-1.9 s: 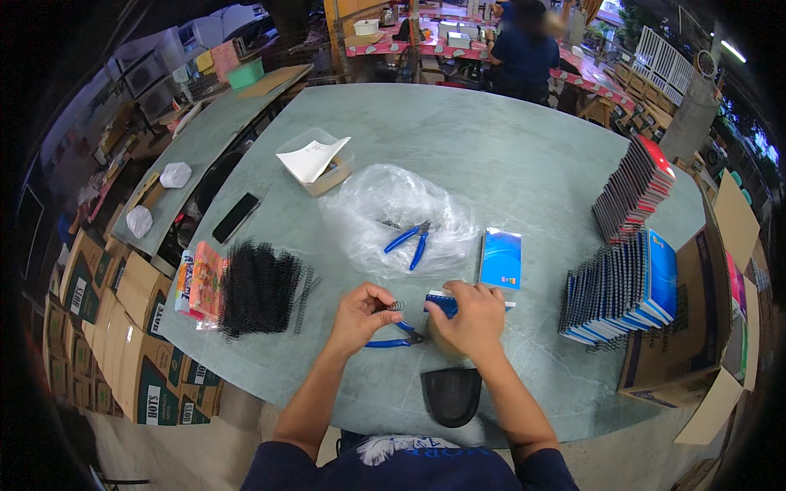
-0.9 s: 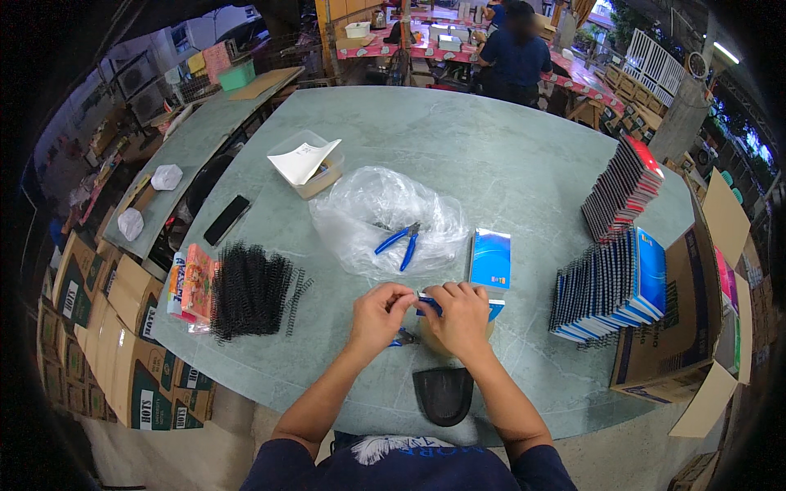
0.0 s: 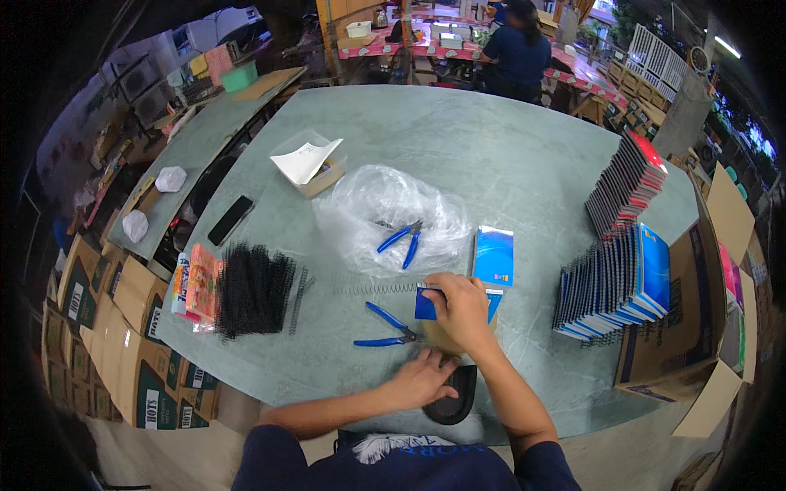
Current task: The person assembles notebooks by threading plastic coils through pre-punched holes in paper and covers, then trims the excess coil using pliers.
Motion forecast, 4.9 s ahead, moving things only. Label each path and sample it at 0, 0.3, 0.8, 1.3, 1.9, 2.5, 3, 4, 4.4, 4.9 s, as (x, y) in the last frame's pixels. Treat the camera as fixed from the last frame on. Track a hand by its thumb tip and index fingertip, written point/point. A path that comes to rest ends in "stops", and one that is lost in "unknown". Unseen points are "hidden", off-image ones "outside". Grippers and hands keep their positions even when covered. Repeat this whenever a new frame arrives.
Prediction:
black spiral coil: (383, 288) (385, 290) (387, 291) (386, 298) (392, 278) (379, 289) (407, 284) stops
black rubber pad: (452, 396) (407, 306) (424, 388) (433, 387) (433, 387) (439, 390) (415, 336) (411, 303) (435, 324) (434, 346)
blue-handled pliers: (392, 330) (392, 330) (392, 330) (392, 338) (416, 306) (384, 332) stops
left hand: (450, 390)/(450, 365) (412, 324)/(406, 297) (430, 378)/(432, 362) (371, 353)/(389, 330) (388, 324)/(391, 292) (428, 370)/(422, 349) (390, 337)/(397, 312) (403, 314)/(411, 290) (417, 316)/(426, 293) (422, 330)/(433, 306)
right hand: (425, 297)/(428, 278) (461, 302)/(459, 292) (451, 301)/(450, 290) (426, 300)/(428, 287) (427, 300)/(430, 291) (423, 298)/(427, 286) (467, 311)/(468, 295) (470, 313)/(467, 302) (470, 314)/(468, 304) (465, 312)/(461, 301)

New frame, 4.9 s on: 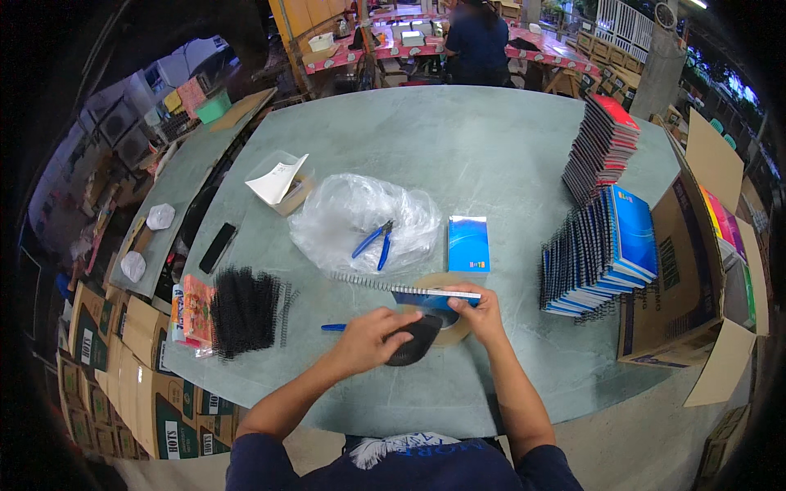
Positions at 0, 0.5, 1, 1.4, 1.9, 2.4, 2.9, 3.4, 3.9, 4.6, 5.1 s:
blue notebook: (434, 302) (432, 299) (432, 307) (429, 309) (422, 305) (425, 304) (440, 310) (454, 304) (466, 306) (448, 302) (438, 294)
black spiral coil: (383, 286) (395, 282) (426, 304) (357, 295) (389, 289) (387, 294) (390, 290) (447, 297) (464, 303) (435, 294) (434, 287)
black rubber pad: (413, 340) (423, 385) (423, 385) (423, 385) (427, 387) (426, 390) (398, 325) (417, 295) (437, 297) (435, 383) (435, 383)
left hand: (401, 327)/(408, 301) (434, 356)/(432, 333) (425, 314)/(423, 294) (423, 308)/(417, 297) (437, 381)/(433, 361) (432, 389)/(435, 358) (393, 334)/(394, 315) (415, 312)/(421, 287) (437, 313)/(444, 284) (469, 311)/(475, 293) (478, 314)/(486, 304)
right hand: (444, 303)/(440, 293) (455, 307)/(451, 292) (443, 311)/(438, 300) (437, 310)/(435, 299) (430, 304)/(435, 291) (432, 303)/(435, 292) (450, 306)/(454, 280) (456, 312)/(454, 300) (459, 315)/(455, 297) (462, 308)/(459, 303) (466, 312)/(462, 304)

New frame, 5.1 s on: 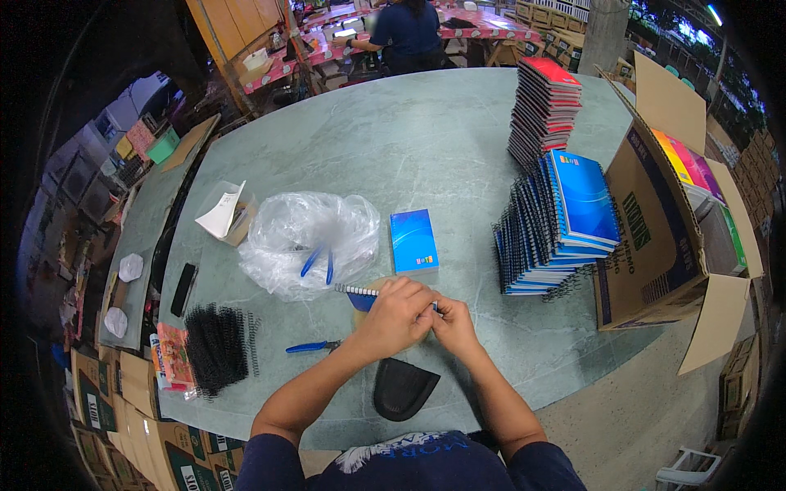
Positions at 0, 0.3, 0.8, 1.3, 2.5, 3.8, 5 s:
blue notebook: (381, 301) (385, 304) (572, 207) (583, 193) (576, 195) stops
black spiral coil: (378, 293) (387, 296) (544, 202) (560, 195) (550, 196) stops
left hand: (427, 313)/(433, 301) (416, 311)/(418, 287) (376, 303)/(361, 272) (389, 313)/(394, 305) (389, 318)/(393, 310) (388, 322)/(392, 314) (364, 304)/(348, 281)
right hand: (419, 311)/(413, 303) (418, 310)/(412, 299) (572, 264)/(573, 237) (580, 242)/(573, 217) (478, 365)/(471, 367) (485, 365)/(476, 373) (449, 272)/(444, 258)

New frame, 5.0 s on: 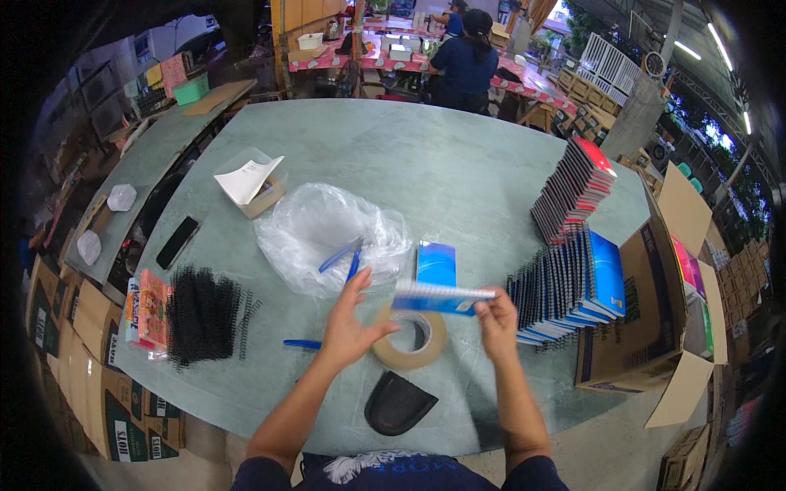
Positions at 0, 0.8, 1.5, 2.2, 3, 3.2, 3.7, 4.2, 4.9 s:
blue notebook: (441, 301) (409, 323) (406, 324) (414, 325) (406, 326) (410, 325) (413, 326) (413, 328) (415, 332)
black spiral coil: hidden hidden hidden (254, 301) (291, 285) (323, 290) (357, 327) (341, 366) (359, 318)
left hand: (387, 317)/(377, 291) (257, 352)/(246, 337) (249, 348)/(240, 340) (265, 331)/(258, 328) (292, 295)/(283, 287) (307, 292)/(301, 274) (369, 326)/(364, 328) (366, 313)/(367, 327) (372, 338)/(370, 324)
right hand: (470, 307)/(469, 293) (407, 324)/(399, 313) (405, 317)/(397, 308) (401, 323)/(393, 310) (395, 320)/(390, 310) (397, 323)/(393, 313) (397, 323)/(393, 315) (398, 328)/(392, 319) (385, 326)/(385, 311)

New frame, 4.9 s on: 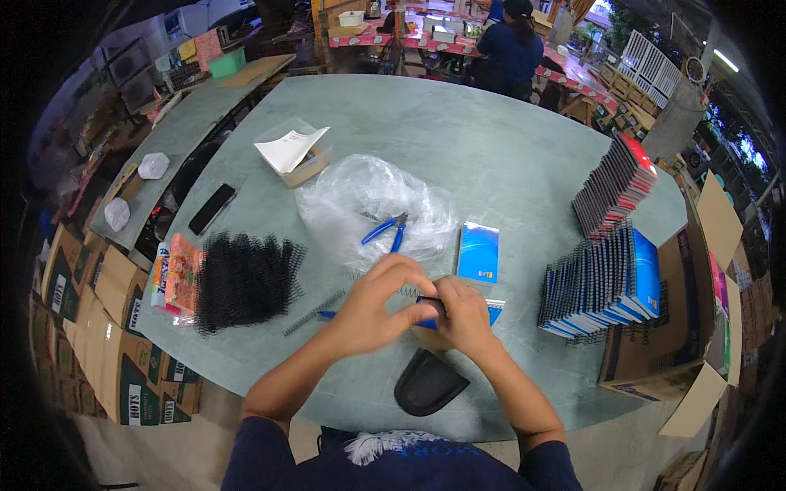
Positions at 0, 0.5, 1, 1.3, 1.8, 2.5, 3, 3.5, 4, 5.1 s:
black rubber pad: (429, 383) (429, 383) (429, 383) (429, 383) (430, 384) (418, 306) (446, 317) (458, 330) (449, 387) (449, 387)
blue notebook: (457, 313) (459, 311) (466, 294) (493, 282) (452, 303) (454, 308) (464, 310) (475, 314) (453, 307) (464, 316)
black spiral coil: (411, 292) (393, 289) (422, 266) (451, 247) (389, 280) (343, 276) (376, 281) (414, 286) (421, 292) (414, 302)
left hand: (423, 313)/(423, 299) outside (522, 433)/(541, 385) (473, 418)/(488, 391) (421, 373)/(413, 349) (413, 316)/(422, 295) (431, 307)/(440, 285) (447, 328)/(449, 308) outside (454, 318)/(453, 306)
right hand: (427, 304)/(430, 289) (469, 312)/(473, 299) (479, 285)/(480, 278) (510, 282)/(513, 274) (465, 308)/(477, 280) (462, 315)/(462, 304) (457, 319)/(458, 307) (460, 319)/(460, 303) (466, 322)/(470, 306) (471, 320)/(469, 308)

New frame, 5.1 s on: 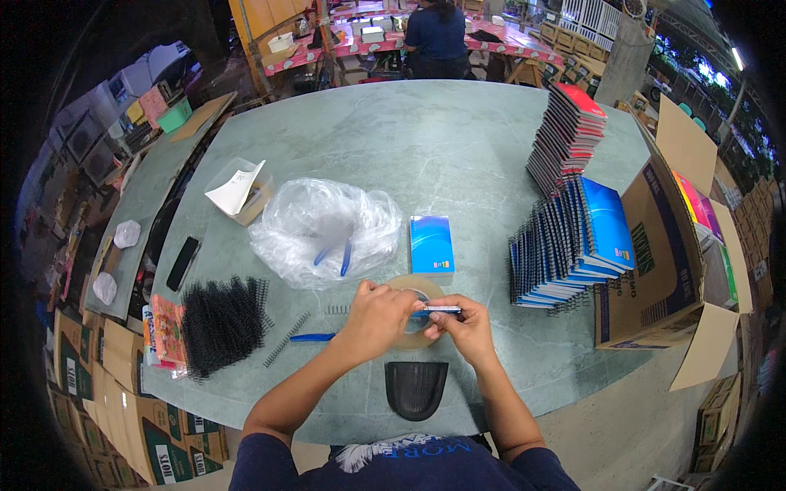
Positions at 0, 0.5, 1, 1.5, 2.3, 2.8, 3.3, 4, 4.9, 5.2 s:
blue notebook: (424, 312) (421, 306) (420, 304) (422, 305) (426, 296) (420, 307) (421, 309) (404, 303) (412, 314) (513, 274)
black spiral coil: (370, 309) (378, 299) (385, 296) (406, 295) (399, 289) (414, 299) (418, 303) (399, 297) (393, 309) (532, 262)
left hand: (413, 316)/(409, 305) (408, 315)/(409, 290) (408, 312)/(410, 295) (408, 308)/(405, 285) (347, 357)/(317, 312) (403, 311)/(402, 292) (409, 316)/(408, 292) (447, 314)/(444, 302) (438, 323)/(436, 305) (430, 319)/(408, 231)
right hand: (432, 315)/(428, 303) (428, 306)/(428, 290) (431, 304)/(430, 290) (430, 303)/(427, 293) (449, 288)/(446, 285) (432, 302)/(431, 294) (438, 306)/(432, 294) (441, 310)/(437, 308) (440, 319)/(439, 307) (549, 295)/(556, 280)

